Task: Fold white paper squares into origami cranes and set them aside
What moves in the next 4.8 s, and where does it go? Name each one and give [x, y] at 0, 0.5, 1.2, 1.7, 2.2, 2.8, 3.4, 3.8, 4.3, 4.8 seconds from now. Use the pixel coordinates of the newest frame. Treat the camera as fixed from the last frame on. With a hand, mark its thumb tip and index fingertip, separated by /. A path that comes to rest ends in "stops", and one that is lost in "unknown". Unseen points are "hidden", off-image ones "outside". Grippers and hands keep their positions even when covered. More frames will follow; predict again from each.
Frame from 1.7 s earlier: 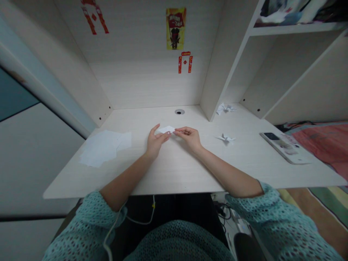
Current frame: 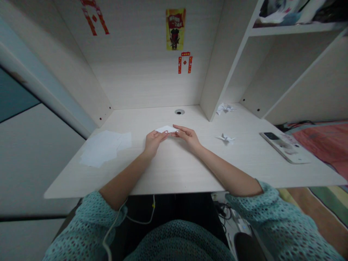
left hand: [168, 132]/[166, 131] [168, 133]/[166, 130] [168, 133]/[166, 127] [167, 133]/[161, 123] [171, 136]/[166, 122] [169, 134]/[170, 131] [170, 134]/[170, 133] [170, 134]/[170, 133] [168, 133]/[167, 132] [169, 133]/[169, 129]
right hand: [177, 132]/[174, 126] [177, 133]/[174, 127] [174, 134]/[174, 136] [173, 136]/[173, 136] [175, 134]/[175, 132] [173, 138]/[171, 130] [174, 135]/[174, 133] stops

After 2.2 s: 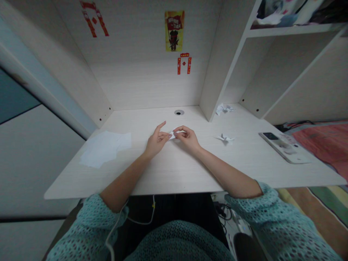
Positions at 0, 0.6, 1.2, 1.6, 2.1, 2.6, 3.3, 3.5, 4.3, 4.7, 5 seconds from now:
left hand: [171, 137]/[165, 123] [168, 134]/[169, 131] [169, 135]/[169, 134] [169, 135]/[169, 133] [168, 134]/[166, 132] [168, 133]/[168, 130] stops

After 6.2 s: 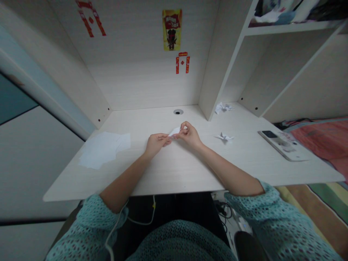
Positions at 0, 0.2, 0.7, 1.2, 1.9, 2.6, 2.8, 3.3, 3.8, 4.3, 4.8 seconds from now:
right hand: [174, 136]/[182, 130] [176, 130]/[179, 126] [173, 135]/[173, 138] [175, 131]/[177, 135] [180, 127]/[179, 134] [174, 133]/[176, 135] [174, 132]/[173, 134] [174, 134]/[171, 131] [174, 137]/[172, 135] stops

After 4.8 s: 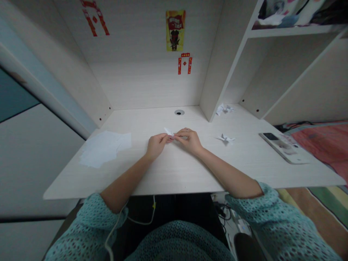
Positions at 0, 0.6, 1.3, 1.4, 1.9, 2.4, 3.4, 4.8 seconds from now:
left hand: [170, 136]/[173, 138] [169, 136]/[172, 138] [172, 135]/[171, 137] [173, 135]/[170, 138] [173, 138]/[171, 131] [173, 139]/[171, 136] [170, 139]/[172, 137] [174, 139]/[171, 141]

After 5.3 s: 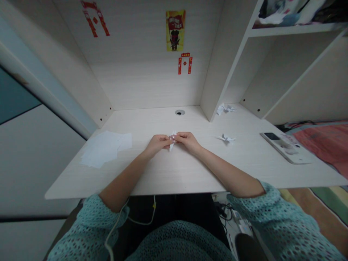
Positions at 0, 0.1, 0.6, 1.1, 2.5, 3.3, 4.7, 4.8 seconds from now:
left hand: [174, 141]/[172, 143] [175, 142]/[173, 143] [176, 143]/[175, 144] [176, 142]/[176, 144] [168, 132]/[168, 136] [172, 135]/[173, 141] stops

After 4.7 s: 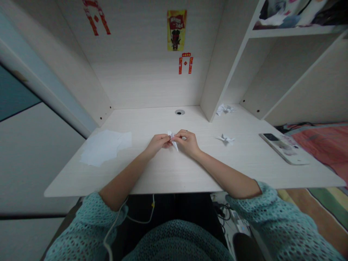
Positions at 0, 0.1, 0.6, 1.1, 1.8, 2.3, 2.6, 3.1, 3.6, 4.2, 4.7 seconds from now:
folded white origami paper: [173, 140] [173, 139] [171, 138] [172, 137] [171, 137] [171, 138] [172, 139] [171, 137] [171, 132] [171, 137] [171, 140]
left hand: [173, 137]/[173, 142] [172, 136]/[172, 140] [169, 133]/[171, 135] [170, 133]/[172, 137] [169, 132]/[170, 136] [171, 132]/[171, 138] [171, 133]/[171, 136] [170, 132]/[171, 137] [168, 130]/[171, 135] [166, 129]/[169, 134] [171, 133]/[171, 139]
right hand: [172, 138]/[173, 141] [172, 138]/[174, 140] [172, 138]/[172, 135] [172, 139]/[175, 136] [172, 136]/[171, 139] [171, 138]/[170, 139] [172, 137]/[172, 141] [170, 138]/[171, 140] [175, 135]/[172, 130] [171, 143]/[167, 132] [174, 140]/[170, 139]

